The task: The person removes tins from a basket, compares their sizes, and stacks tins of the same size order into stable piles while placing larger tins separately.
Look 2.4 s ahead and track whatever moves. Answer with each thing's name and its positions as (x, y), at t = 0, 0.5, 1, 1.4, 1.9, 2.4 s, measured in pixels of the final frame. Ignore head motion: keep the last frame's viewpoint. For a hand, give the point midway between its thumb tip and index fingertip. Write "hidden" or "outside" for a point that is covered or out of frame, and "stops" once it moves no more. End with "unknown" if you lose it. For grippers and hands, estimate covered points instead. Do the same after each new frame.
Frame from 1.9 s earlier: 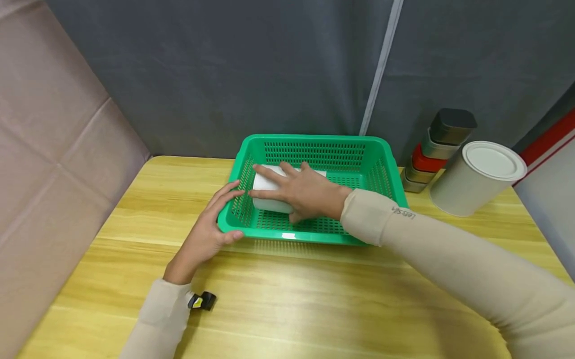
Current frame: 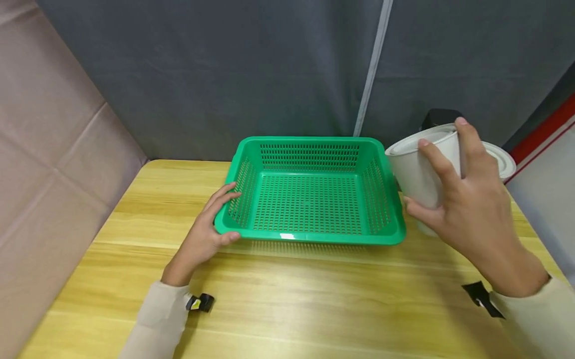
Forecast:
white cylindrical tin: (431, 177) (445, 198) (443, 204) stops
right hand: (418, 168) (443, 184) (440, 189) (440, 196) (438, 200) (440, 204)

